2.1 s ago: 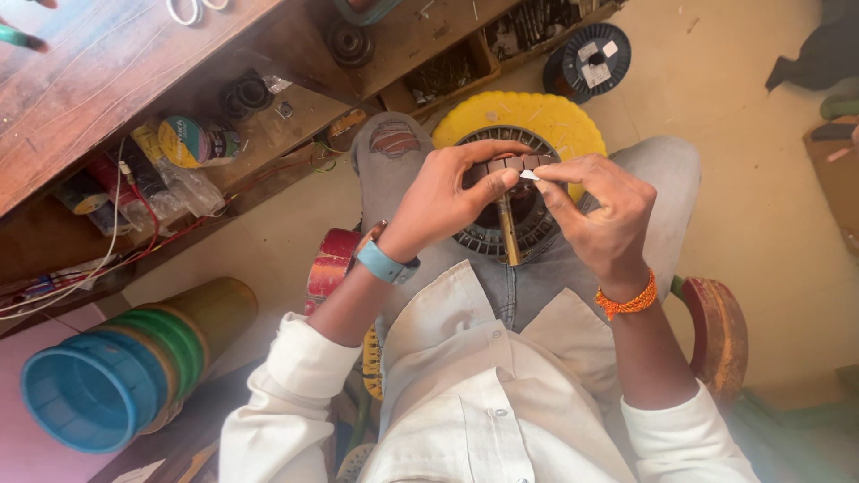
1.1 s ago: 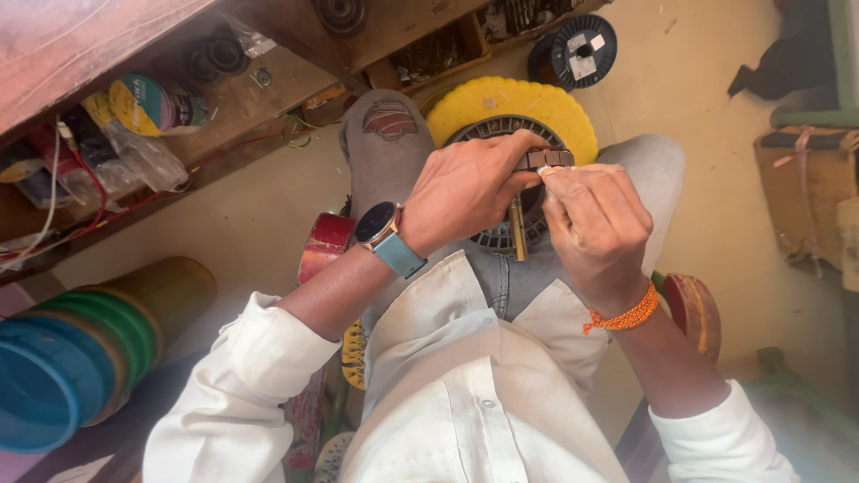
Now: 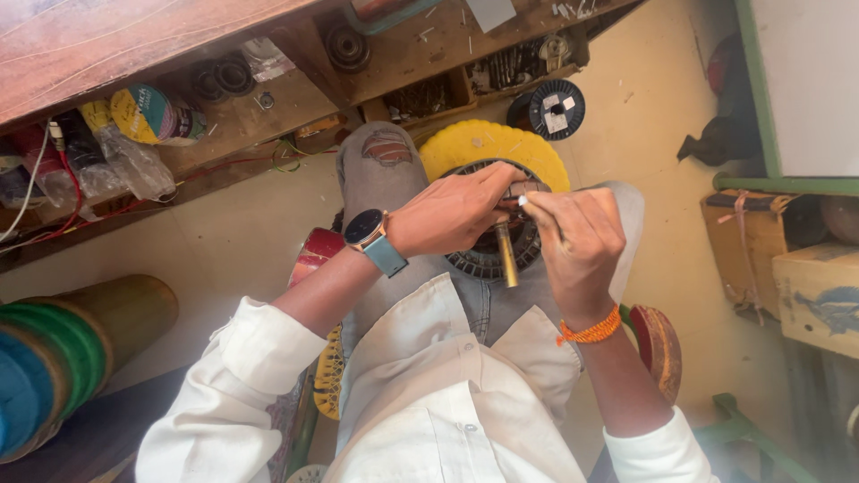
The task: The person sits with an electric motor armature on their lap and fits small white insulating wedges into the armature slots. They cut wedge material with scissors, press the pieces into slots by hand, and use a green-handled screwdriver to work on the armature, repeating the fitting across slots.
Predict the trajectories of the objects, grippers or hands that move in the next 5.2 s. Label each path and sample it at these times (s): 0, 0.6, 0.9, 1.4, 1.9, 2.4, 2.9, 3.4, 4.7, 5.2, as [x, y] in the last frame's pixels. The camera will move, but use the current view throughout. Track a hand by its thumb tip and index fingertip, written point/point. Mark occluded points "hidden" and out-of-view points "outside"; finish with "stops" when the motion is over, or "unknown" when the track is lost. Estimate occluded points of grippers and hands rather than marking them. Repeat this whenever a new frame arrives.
motor armature with copper windings and shaft: [517, 196] [505, 242] [502, 243] [504, 247] [503, 249] [505, 247] [493, 237] [501, 247] [500, 233] [511, 221]
small white insulating wedge: [522, 201] [510, 265] [509, 266] [509, 272] hidden hidden hidden hidden hidden hidden
left hand: [505, 225]/[521, 186] [502, 275]/[500, 227] [505, 272]/[495, 233] [508, 273]/[495, 241] [507, 278]/[495, 245] [509, 274]/[503, 240] [503, 269]/[522, 246] [495, 274]/[485, 245] [515, 260]/[525, 236] [515, 241]/[532, 217]
right hand: [529, 206]/[536, 194] [512, 273]/[524, 233] [509, 267]/[521, 231] [510, 268]/[522, 236] [512, 270]/[521, 242] [519, 276]/[531, 238] [526, 266]/[528, 237] [507, 276]/[520, 241] [651, 141]/[629, 133] outside

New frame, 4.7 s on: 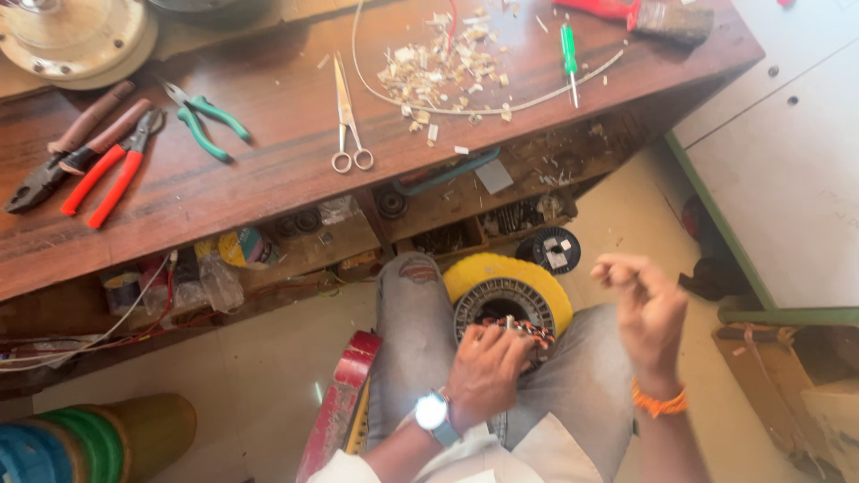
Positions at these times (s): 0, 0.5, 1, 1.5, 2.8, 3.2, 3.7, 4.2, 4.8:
motor armature with copper windings and shaft: [514, 341] [523, 333] [530, 343] [532, 319] [529, 313] [527, 316] [528, 316] [530, 328] [521, 330]
green-handled screwdriver: [569, 59] [549, 38] [686, 289] [629, 318] [593, 311] [591, 310] [590, 316] [612, 338] [669, 379]
left hand: [529, 365]/[535, 343] [528, 351]/[540, 329] [536, 358]/[547, 335] [529, 333]/[532, 304] [541, 321]/[536, 295] [537, 329]/[537, 302] [536, 333]/[537, 301] [527, 345]/[544, 311] [534, 384]/[545, 331]
right hand: [617, 264]/[603, 260] [521, 47]/outside [699, 298]/[686, 289] [620, 325]/[613, 308] [576, 314]/[577, 304] [576, 313]/[579, 304] [577, 316]/[575, 311] [617, 345]/[597, 335] [651, 366]/[648, 364]

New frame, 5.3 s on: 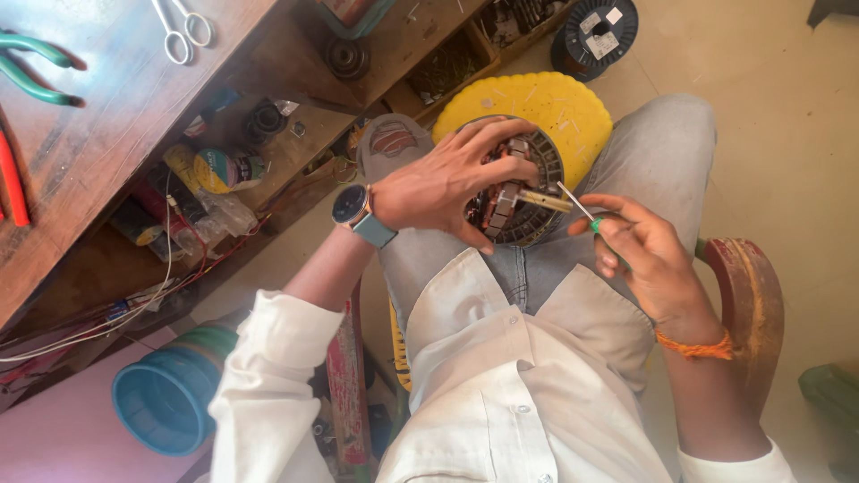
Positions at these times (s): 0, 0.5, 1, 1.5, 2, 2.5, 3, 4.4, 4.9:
motor armature with copper windings and shaft: [502, 196] [495, 194] [502, 191] [501, 189] [511, 188] [488, 187] [487, 179] [497, 184] [495, 183]
small white insulating wedge: hidden hidden hidden hidden hidden [486, 195] [484, 185] [500, 185] [499, 186]
green-handled screwdriver: [596, 225] [552, 250] [567, 243] [552, 242] [578, 219] [539, 207] [527, 215] [542, 231] [541, 231]
left hand: [481, 255]/[534, 179] [536, 249]/[490, 174] [543, 240]/[485, 146] [536, 236]/[497, 160] [533, 232]/[512, 161] [506, 242]/[489, 167] [503, 233]/[489, 155] [520, 240]/[499, 163] [521, 241]/[500, 160]
right hand: [604, 221]/[582, 203] [539, 258]/[543, 222] [559, 246]/[557, 216] [543, 249]/[541, 218] [567, 237]/[555, 201] [559, 226]/[512, 198] [531, 232]/[503, 191] [534, 232]/[531, 202] [535, 236]/[529, 205]

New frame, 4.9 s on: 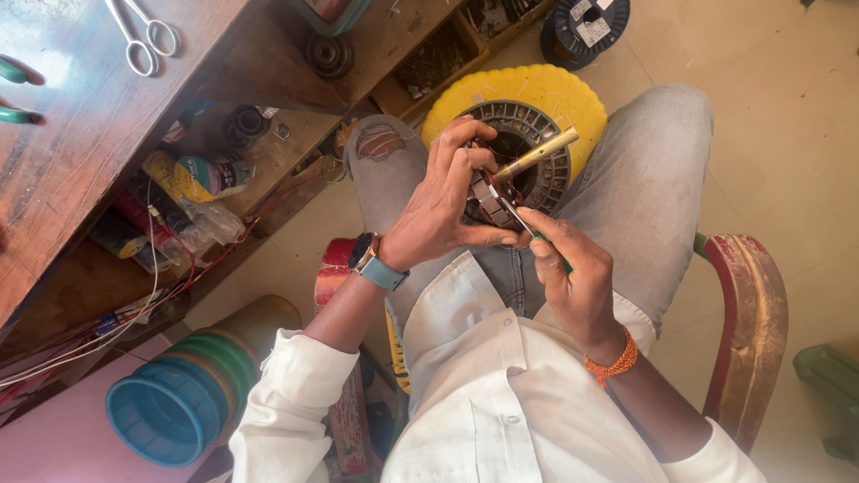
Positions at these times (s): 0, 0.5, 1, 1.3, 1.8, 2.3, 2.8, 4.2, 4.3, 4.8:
motor armature with copper windings and shaft: [490, 189] [490, 189] [494, 188] [494, 188] [492, 188] [491, 188] [492, 184] [502, 179] [503, 179] [504, 161]
green-handled screwdriver: [538, 237] [540, 242] [545, 241] [541, 239] [541, 240] [539, 239] [533, 227] [566, 243] [595, 241] [679, 254]
left hand: [518, 247]/[494, 166] [517, 247]/[493, 166] [519, 245]/[495, 166] [520, 246]/[496, 166] [520, 245]/[494, 165] [519, 243]/[495, 167] [518, 240]/[497, 165] [520, 234]/[508, 155] [523, 230]/[508, 153] [541, 209]/[523, 138]
right hand: [532, 243]/[525, 210] [523, 244]/[519, 210] [541, 244]/[530, 213] [534, 242]/[526, 210] [532, 242]/[523, 209] [531, 242]/[525, 206] [547, 252]/[530, 206] [565, 247]/[548, 215] [601, 244]/[588, 214] [692, 241]/[677, 216]

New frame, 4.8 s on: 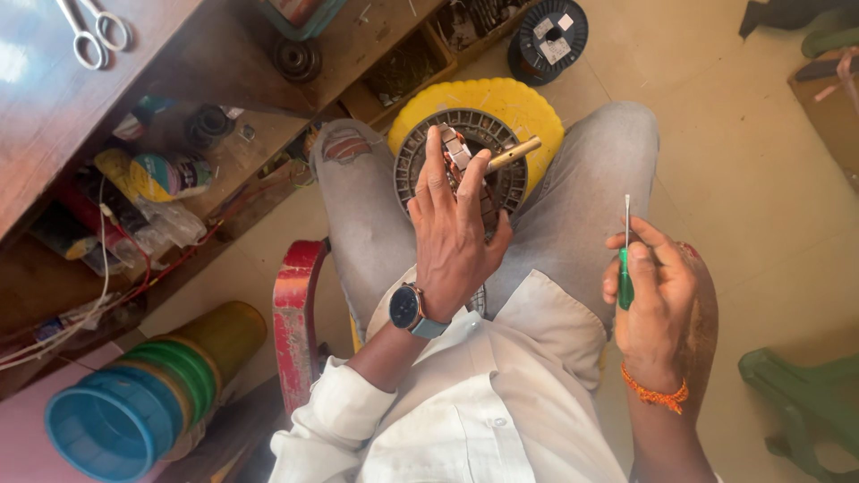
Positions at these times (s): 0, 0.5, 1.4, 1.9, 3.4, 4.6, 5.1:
motor armature with copper windings and shaft: [464, 169] [479, 197] stops
green-handled screwdriver: [625, 260] [648, 254] [522, 224] [527, 227] [615, 220] [571, 217] [573, 208]
left hand: [500, 216]/[481, 147] [454, 234]/[501, 186] [495, 224]/[471, 197] [500, 225]/[474, 199] [489, 239]/[491, 196] [491, 239]/[497, 194] [493, 238]/[501, 193]
right hand: [636, 248]/[624, 225] [667, 240]/[648, 223] [489, 225]/[502, 185] [493, 224]/[508, 188] [570, 216]/[599, 187] [523, 216]/[537, 200] [525, 209]/[531, 196]

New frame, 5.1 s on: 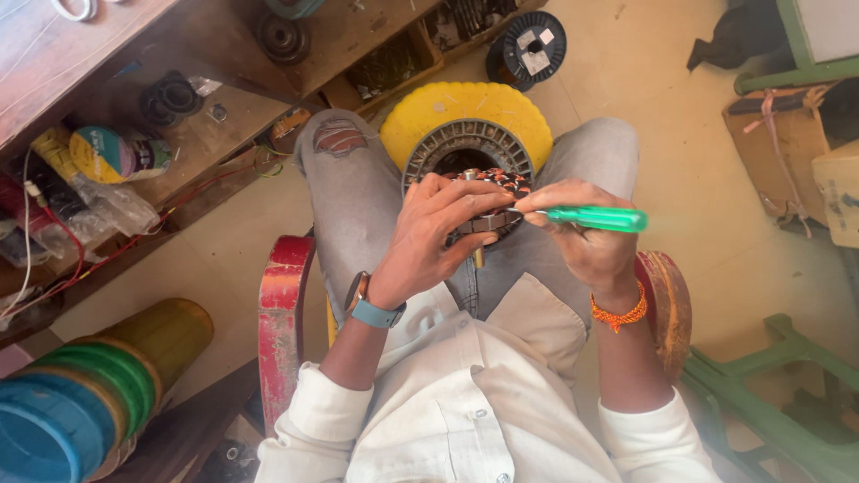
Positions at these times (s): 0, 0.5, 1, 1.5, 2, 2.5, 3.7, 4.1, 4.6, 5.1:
motor armature with copper windings and shaft: [486, 201] [485, 201] [483, 204] [485, 201] [486, 193] [487, 179] [479, 167] [480, 170] [472, 164] [469, 164]
green-handled screwdriver: [574, 216] [565, 210] [560, 204] [563, 192] [595, 199] [571, 186] [568, 172] [565, 188] [575, 163] [555, 153]
left hand: [494, 241]/[508, 197] [496, 241]/[507, 197] [496, 239]/[510, 195] [497, 237]/[508, 194] [494, 216]/[506, 175] [499, 193]/[494, 155] [497, 179]/[495, 140] [497, 185]/[497, 144] [478, 178]/[466, 147] [481, 184]/[479, 130]
right hand: [527, 214]/[534, 201] [526, 210]/[532, 196] [529, 204]/[528, 183] [524, 203]/[528, 172] [556, 204]/[563, 184] [530, 186]/[538, 168] [527, 165]/[534, 156] [528, 174]/[537, 167] [537, 166]/[542, 150] [515, 155]/[519, 144]

